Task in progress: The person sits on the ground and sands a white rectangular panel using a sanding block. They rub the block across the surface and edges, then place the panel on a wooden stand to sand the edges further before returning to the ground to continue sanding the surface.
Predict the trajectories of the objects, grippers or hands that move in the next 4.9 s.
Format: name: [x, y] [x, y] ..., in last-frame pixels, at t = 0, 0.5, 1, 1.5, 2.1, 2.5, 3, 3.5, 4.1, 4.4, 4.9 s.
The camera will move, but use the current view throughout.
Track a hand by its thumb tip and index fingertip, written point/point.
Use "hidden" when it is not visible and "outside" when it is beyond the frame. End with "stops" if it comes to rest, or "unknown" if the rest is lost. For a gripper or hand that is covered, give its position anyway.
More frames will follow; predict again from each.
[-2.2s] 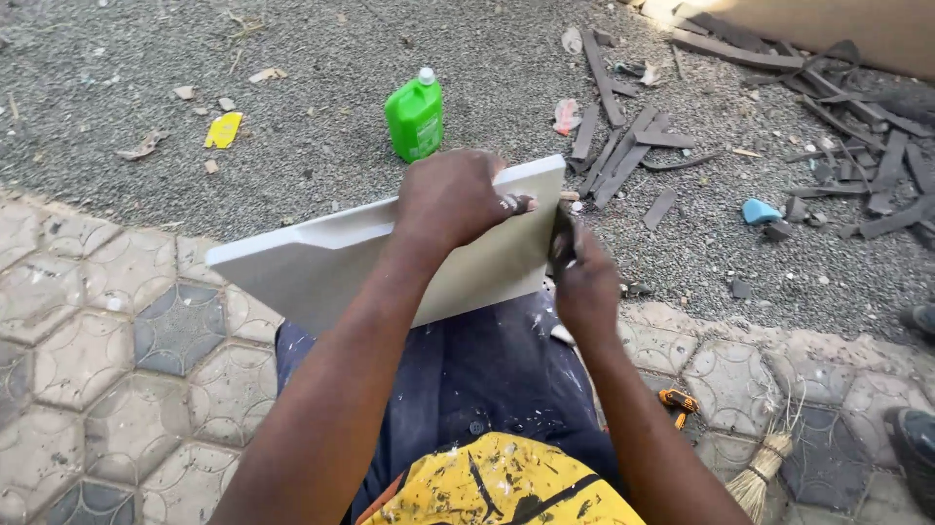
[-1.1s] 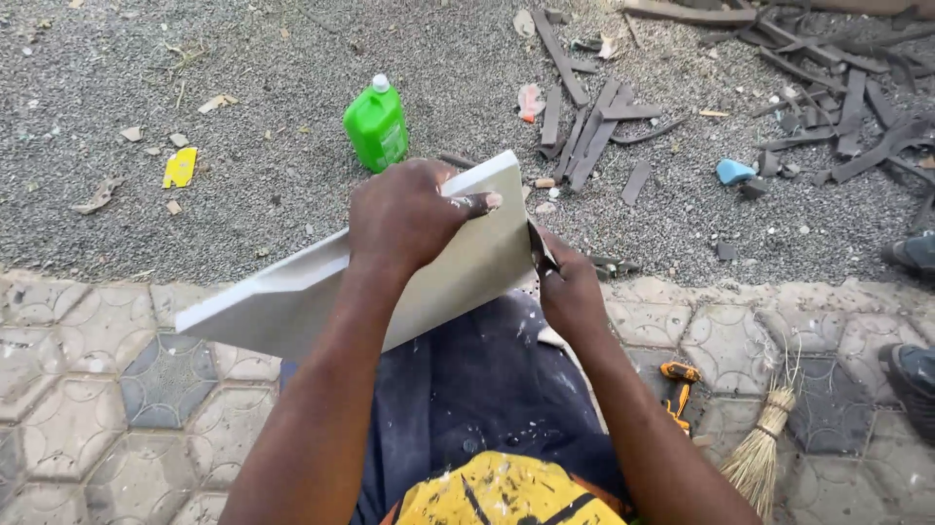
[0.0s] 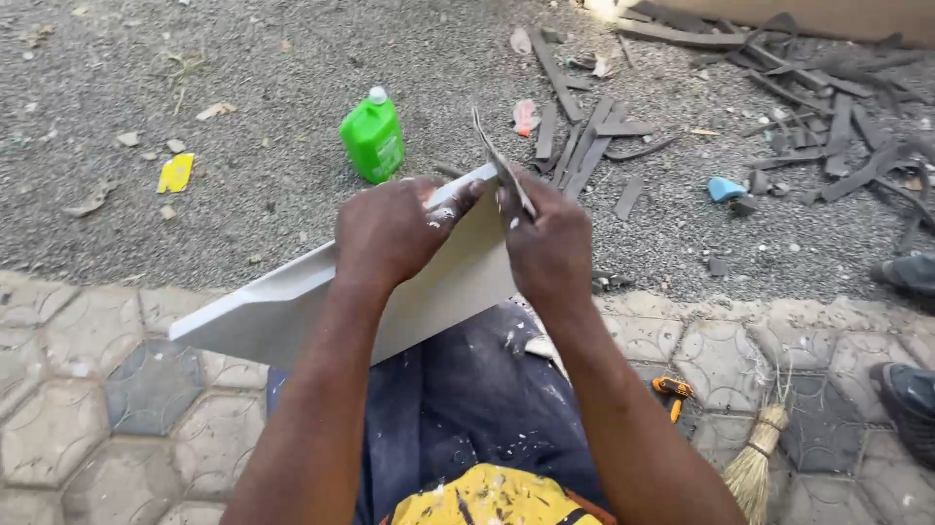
white rectangular panel: [387, 292] [398, 288] [384, 290] [410, 303] [396, 285] [393, 281] [345, 312] [361, 320] [373, 315] [375, 320] [363, 311]
dark sandpaper pad: [504, 168] [517, 210] [523, 270] [554, 293] [511, 180] [517, 177] [513, 281] [524, 306] [455, 197] [483, 249] [541, 304]
left hand: [470, 189]/[443, 200] [462, 201]/[440, 200] [451, 192]/[427, 203] [432, 172]/[441, 175] [234, 240]/[225, 242] [290, 262]/[280, 265] [397, 213]/[355, 212] [410, 226]/[373, 208] [420, 228]/[411, 193] [414, 235]/[411, 189] [404, 238]/[372, 180]
right hand: [502, 203]/[496, 175] [516, 228]/[504, 215] [529, 282]/[519, 263] [554, 288]/[552, 290] [522, 205]/[479, 178] [530, 202]/[490, 171] [514, 287]/[503, 252] [530, 318]/[514, 285] [473, 237]/[450, 187] [482, 251]/[458, 210] [548, 321]/[529, 297]

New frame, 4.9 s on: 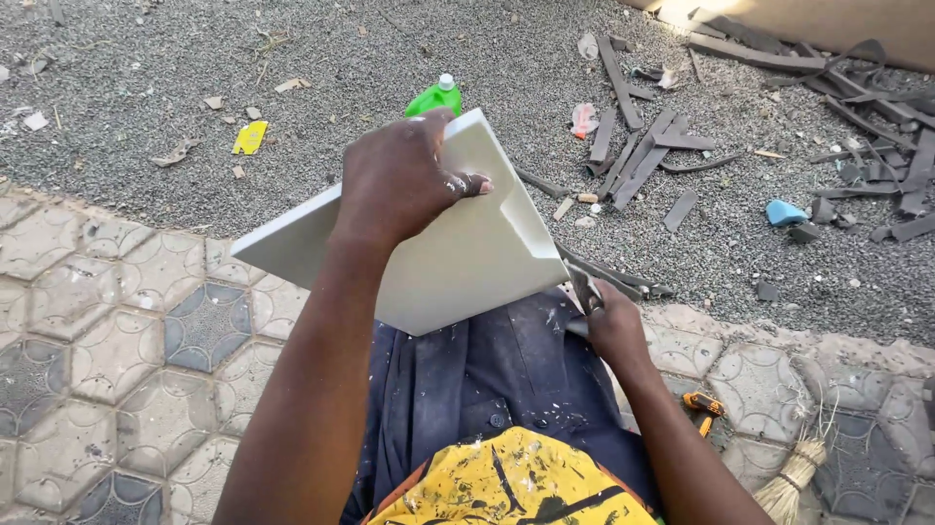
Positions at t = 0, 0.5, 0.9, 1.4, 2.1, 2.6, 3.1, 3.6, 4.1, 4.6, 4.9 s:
white rectangular panel: [424, 248] [460, 257] [461, 231] [497, 222] [511, 201] [426, 253] [447, 243] [427, 225] [430, 227] stops
dark sandpaper pad: [583, 287] [574, 193] [653, 85] [606, 89] [673, 112] [599, 265] [563, 188] [580, 233] [581, 165] [592, 217] [589, 227]
left hand: [474, 184]/[452, 129] [524, 192]/[516, 155] [623, 127]/[605, 60] [419, 169]/[404, 133] [454, 136]/[440, 140] [545, 223]/[531, 216] [536, 149]/[503, 190] [562, 138]/[524, 183] [548, 138]/[510, 184] [550, 131]/[513, 181] [545, 140]/[515, 183]
right hand: [588, 304]/[571, 278] [576, 230]/[566, 167] [646, 124]/[631, 125] [638, 105]/[619, 108] [699, 124]/[690, 113] [599, 255]/[593, 251] [564, 211]/[564, 185] [581, 228]/[576, 211] [588, 205]/[572, 165] [596, 228]/[576, 198] [588, 230]/[574, 207]

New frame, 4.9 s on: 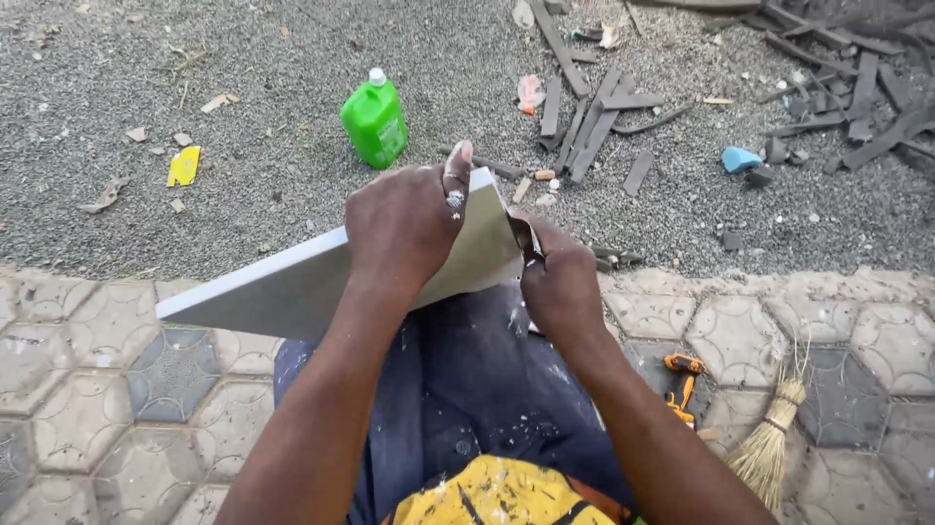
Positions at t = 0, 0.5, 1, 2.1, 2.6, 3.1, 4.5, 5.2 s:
white rectangular panel: [358, 274] [346, 274] [366, 282] [350, 296] [364, 285] [317, 250] [328, 304] [322, 311]
dark sandpaper pad: [526, 241] [506, 187] [529, 257] [442, 157] [461, 141] [493, 161] [477, 275] [450, 248]
left hand: [456, 159]/[439, 206] [458, 152]/[435, 204] [454, 158]/[434, 209] [439, 171]/[429, 189] [220, 242]/[164, 246] [210, 221]/[171, 237] [387, 243]/[345, 209] [348, 247]/[331, 205]
right hand: [526, 244]/[506, 222] [512, 210]/[500, 201] [509, 268]/[515, 244] [460, 172]/[450, 140] [491, 152]/[473, 142] [525, 181]/[504, 177] [477, 271]/[455, 237] [450, 248]/[418, 215]

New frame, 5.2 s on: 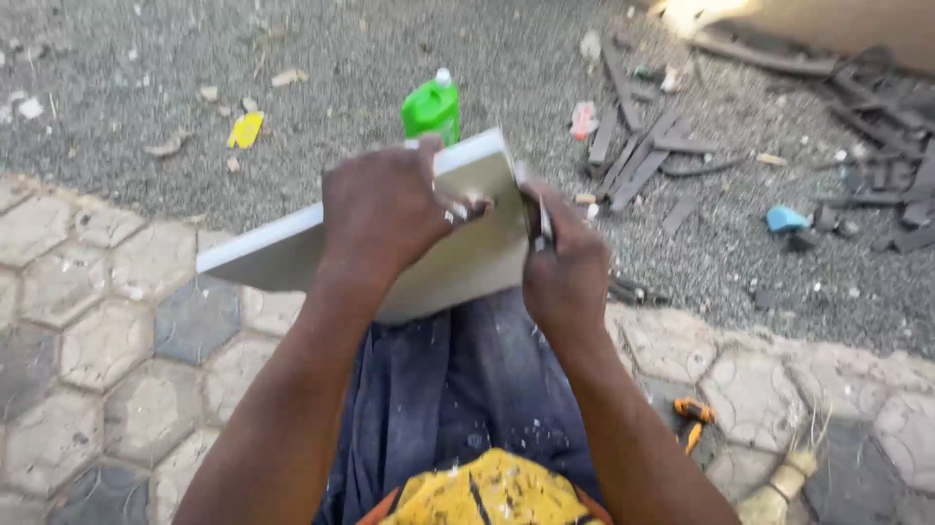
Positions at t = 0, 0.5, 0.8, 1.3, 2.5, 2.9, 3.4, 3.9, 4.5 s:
white rectangular panel: [402, 248] [414, 236] [402, 247] [396, 241] [409, 239] [424, 238] [430, 248] [412, 300] [465, 292]
dark sandpaper pad: [536, 211] [548, 239] [503, 154] [521, 231] [534, 241] [592, 242] [559, 250] [485, 324] [539, 312]
left hand: [440, 194]/[430, 154] [479, 194]/[418, 145] [450, 195]/[419, 147] [454, 192]/[387, 150] [461, 189]/[412, 146] [499, 191]/[440, 147] [466, 160]/[440, 175] [369, 272]/[383, 265] [422, 322]/[431, 302]
right hand: [535, 212]/[513, 175] [566, 292]/[554, 244] [512, 198]/[512, 133] [534, 272]/[525, 221] [532, 266]/[537, 230] [592, 247]/[587, 233] [518, 260]/[528, 233] [468, 340]/[475, 313] [539, 343]/[511, 299]

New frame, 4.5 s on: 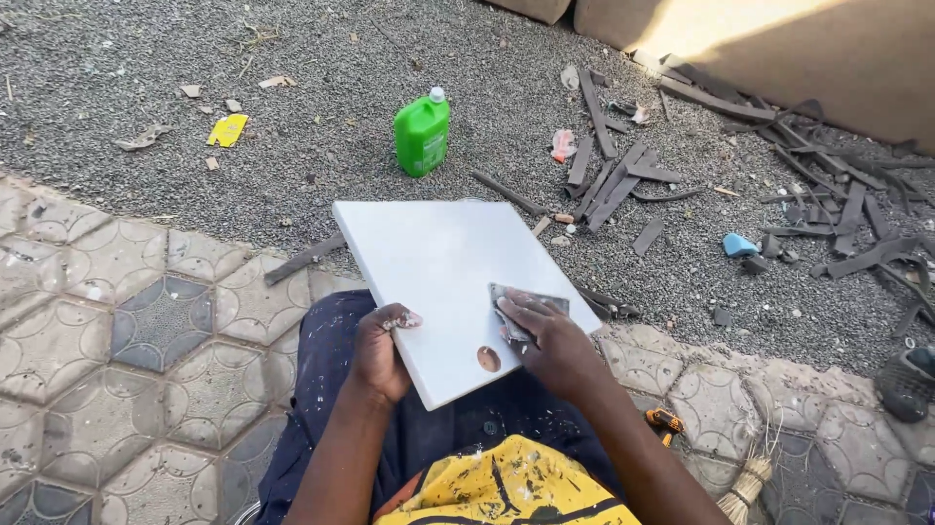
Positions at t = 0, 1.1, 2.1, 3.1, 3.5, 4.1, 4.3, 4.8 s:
white rectangular panel: [456, 292] [465, 319] [456, 319] [447, 318] [451, 314] [451, 314] [448, 317] [461, 305]
dark sandpaper pad: [526, 312] [529, 295] [526, 299] [516, 291] stops
left hand: [415, 319]/[422, 301] [438, 247]/[420, 239] [435, 253]/[409, 236] [451, 307]/[414, 273] [446, 310]/[417, 284] [445, 290]/[403, 264] [434, 296]/[411, 275] [443, 279]/[434, 303]
right hand: [526, 342]/[500, 301] [496, 319]/[488, 281] [495, 320]/[485, 285] [484, 319]/[475, 280] stops

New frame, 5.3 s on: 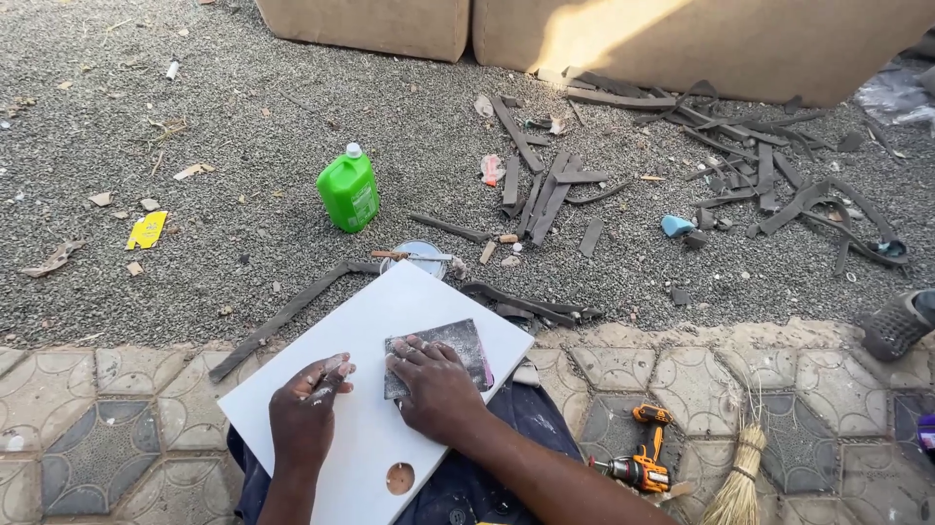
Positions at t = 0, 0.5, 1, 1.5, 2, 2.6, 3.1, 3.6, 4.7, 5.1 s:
left hand: [341, 373]/[344, 360] [339, 369]/[348, 361] [325, 372]/[316, 337] [338, 361]/[340, 360] [332, 360]/[338, 347] [344, 361]/[344, 364] [333, 366]/[336, 348] [341, 368]/[340, 358] [319, 319]/[327, 305] [318, 300]/[316, 270]

